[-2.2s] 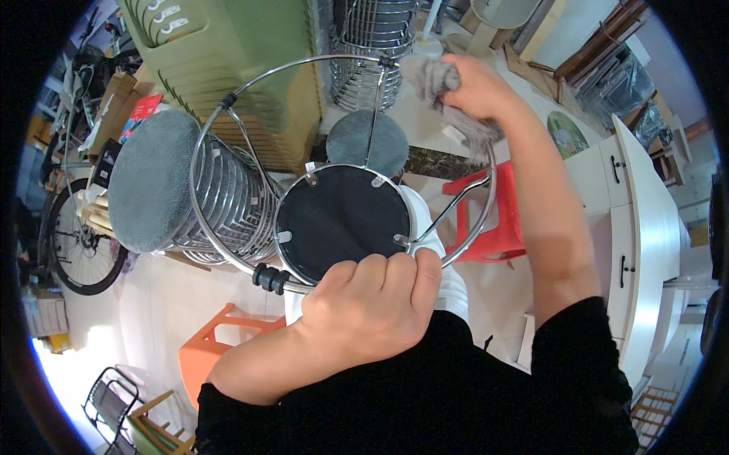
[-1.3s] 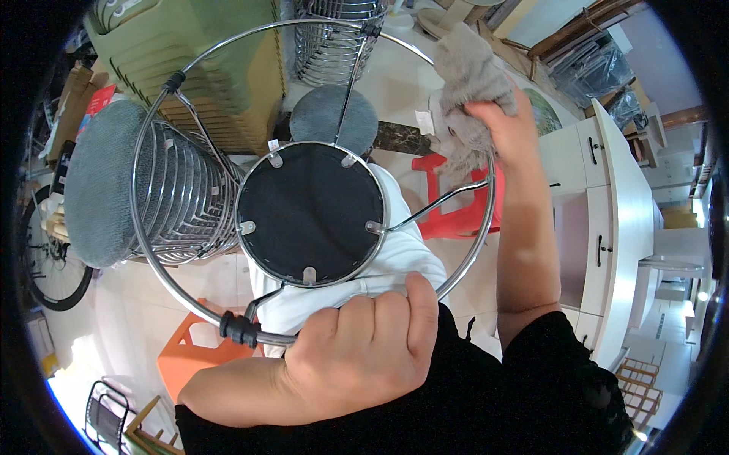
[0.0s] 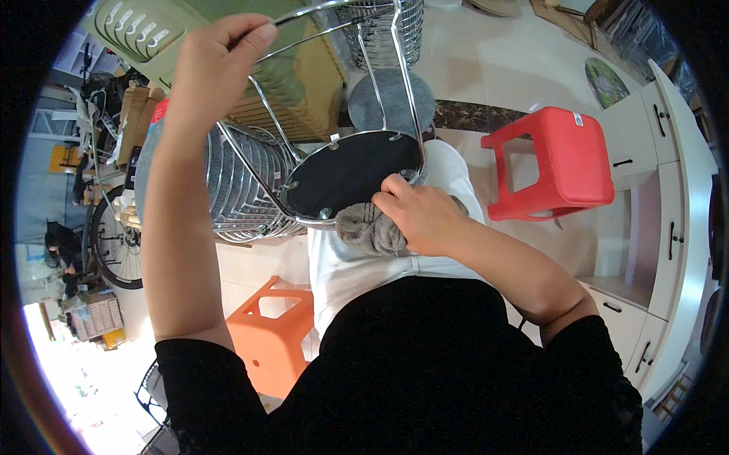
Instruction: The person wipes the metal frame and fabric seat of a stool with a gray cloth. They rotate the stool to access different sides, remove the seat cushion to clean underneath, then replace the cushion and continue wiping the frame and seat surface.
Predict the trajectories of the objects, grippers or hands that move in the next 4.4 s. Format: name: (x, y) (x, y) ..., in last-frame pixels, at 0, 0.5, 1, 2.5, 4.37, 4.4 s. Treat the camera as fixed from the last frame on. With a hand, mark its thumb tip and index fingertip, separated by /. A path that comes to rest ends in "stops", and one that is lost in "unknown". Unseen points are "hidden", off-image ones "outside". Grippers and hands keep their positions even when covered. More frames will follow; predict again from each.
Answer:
gray cloth: (369, 227) (391, 171) (469, 78) (414, 112) (166, 137) (159, 130)
chrome stool with gray fabric seat: (347, 159) (302, 152) (329, 105) (378, 97) (197, 206) (197, 206)
chrome stool with gray fabric seat: (146, 176) (146, 176) (146, 176) (146, 176) (84, 211) (78, 212)
left hand: (272, 33)/(267, 28) (230, 152)/(245, 146) (335, 92)/(322, 87) (398, 160)/(376, 150) (81, 189)/(94, 179) (69, 190)/(82, 177)
right hand: (406, 226)/(384, 203) (423, 181)/(385, 135) (464, 73)/(460, 69) (413, 108)/(417, 104) (154, 118)/(152, 114) (142, 109)/(141, 103)

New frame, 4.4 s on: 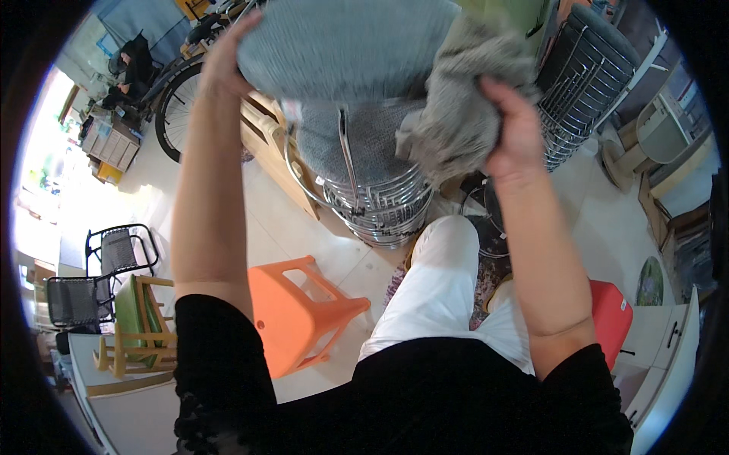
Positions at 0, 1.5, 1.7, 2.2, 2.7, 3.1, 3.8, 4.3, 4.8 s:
gray cloth: (462, 100) (571, 188) (636, 167) (648, 194) (595, 265) (558, 351) (605, 329) (609, 331) (545, 327)
chrome stool with gray fabric seat: (345, 55) (560, 283) (580, 287) (580, 276) (576, 260) (581, 255) (571, 280) (539, 317) (510, 304)
left hand: (261, 16)/(271, 22) (524, 307)/(513, 226) (537, 325)/(527, 238) (535, 308)/(525, 228) (532, 282)/(522, 216) (541, 275)/(523, 208) (540, 353)/(586, 272) (501, 350)/(537, 335) (495, 372)/(511, 359)
right hand: (481, 75)/(459, 58) (602, 219)/(594, 183) (653, 195)/(649, 157) (657, 226)/(660, 197) (603, 291)/(612, 271) (556, 373)/(566, 358) (624, 295)/(619, 282) (627, 330)/(624, 310) (552, 321)/(556, 278)

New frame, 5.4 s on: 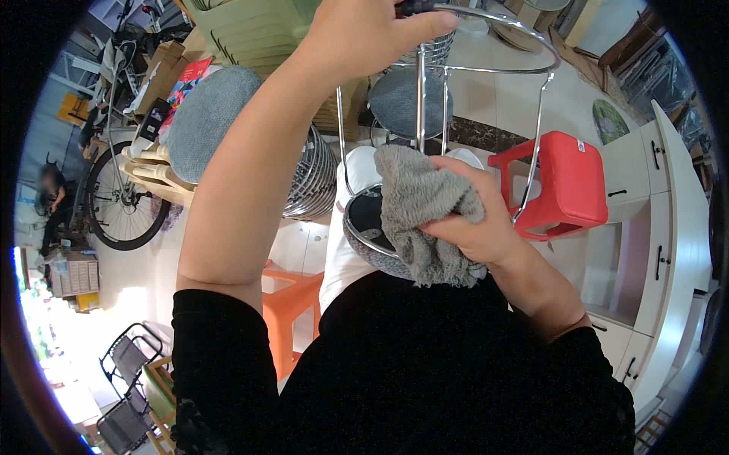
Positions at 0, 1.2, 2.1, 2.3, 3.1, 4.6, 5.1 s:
gray cloth: (424, 212) (549, 164) (443, 176) (503, 194) (498, 70) (414, 28) (353, 47)
chrome stool with gray fabric seat: (404, 199) (445, 152) (459, 119) (443, 132) (418, 136) (379, 109) (380, 107)
left hand: (442, 22)/(418, 21) (423, 204)/(409, 160) (428, 187)/(405, 142) (418, 200)/(408, 166) (442, 235)/(437, 200) (448, 205)/(450, 169) (453, 202)/(453, 170)
right hand: (416, 230)/(416, 168) (549, 180)/(539, 127) (468, 206)/(467, 139) (514, 202)/(509, 142) (498, 68)/(493, 37) (439, 27)/(413, 14) (376, 32)/(337, 23)

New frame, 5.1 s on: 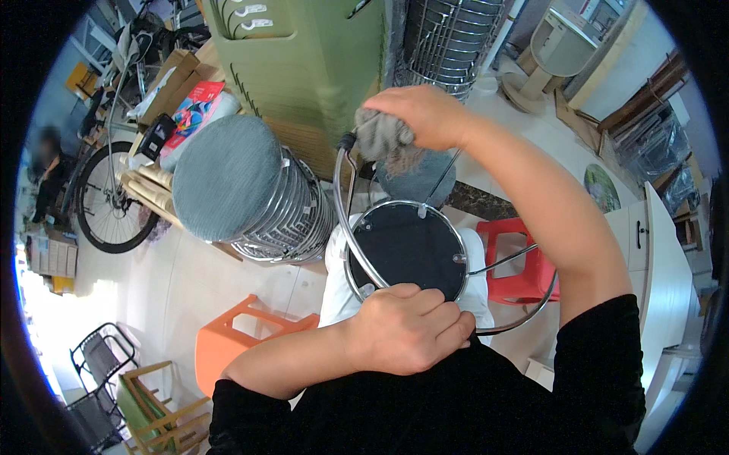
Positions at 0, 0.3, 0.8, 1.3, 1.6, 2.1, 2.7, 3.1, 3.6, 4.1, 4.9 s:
gray cloth: (384, 136) (400, 112) (340, 182) (351, 250) (337, 230) (314, 205) (322, 234) (404, 350) (580, 259) (499, 284) (502, 296)
chrome stool with gray fabric seat: (410, 241) (398, 241) (407, 262) (412, 268) (409, 270) (409, 266) (413, 279) (404, 245) (423, 251) (465, 236) (470, 248)
left hand: (456, 337)/(463, 318) (461, 333)/(470, 313) (306, 199)/(292, 167) (356, 123)/(369, 118) (352, 134)/(362, 123) (355, 146)/(357, 121) (355, 148)/(361, 128) (338, 134)/(355, 124) (335, 152)/(346, 130) (463, 303)/(440, 264) (450, 310)/(434, 282)
right hand: (410, 124)/(373, 106) (416, 126)/(396, 87) (357, 203)/(329, 140) (398, 251)/(337, 218) (375, 235)/(323, 194) (353, 218)/(306, 174) (370, 231)/(316, 198) (429, 328)/(396, 324) (603, 267)/(604, 247) (509, 299)/(512, 247) (520, 297)/(517, 267)

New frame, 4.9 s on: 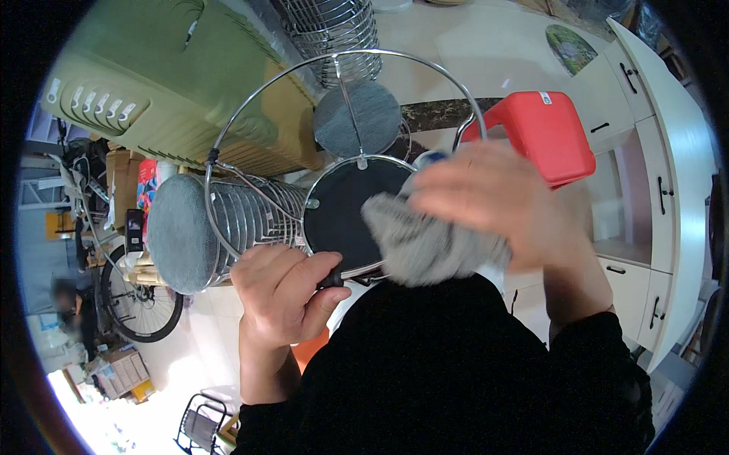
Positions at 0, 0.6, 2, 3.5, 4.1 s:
gray cloth: (428, 241) (461, 169) (474, 168) (451, 173) (414, 236)
chrome stool with gray fabric seat: (355, 202) (378, 201) (396, 192) (408, 210) (423, 198)
left hand: (355, 286)/(328, 261) (355, 283)/(323, 257) (290, 194)/(285, 180) (378, 205)/(368, 195) (307, 120)/(295, 123)
right hand: (466, 229)/(425, 198) (488, 188)/(457, 137) (448, 183)/(452, 148) (430, 189)/(430, 148) (413, 261)/(418, 231)

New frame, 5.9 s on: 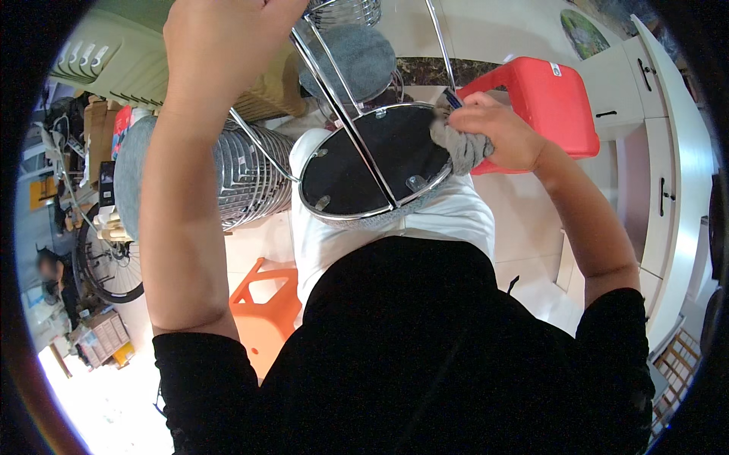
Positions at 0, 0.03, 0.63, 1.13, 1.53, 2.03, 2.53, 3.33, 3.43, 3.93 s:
gray cloth: (460, 142) (457, 144) (457, 141) (431, 158) (397, 178) (344, 86) (365, 123) (545, 150) (534, 112) (467, 84)
chrome stool with gray fabric seat: (370, 150) (370, 149) (370, 155) (349, 164) (334, 173) (321, 183) (335, 196) (359, 154) (351, 145) (340, 158)
left hand: outside outside outside outside outside/(285, 6) outside/(296, 16) outside/(319, 12) (233, 98)/(224, 102) (220, 125)/(202, 132) (183, 158)/(162, 155)
right hand: (480, 148)/(453, 135) (481, 149)/(454, 135) (483, 145)/(457, 135) (426, 176)/(426, 130) (379, 207)/(390, 158) (311, 94)/(326, 52) (343, 148)/(354, 100) (533, 155)/(561, 122) (542, 100)/(548, 78) (461, 75)/(455, 53)

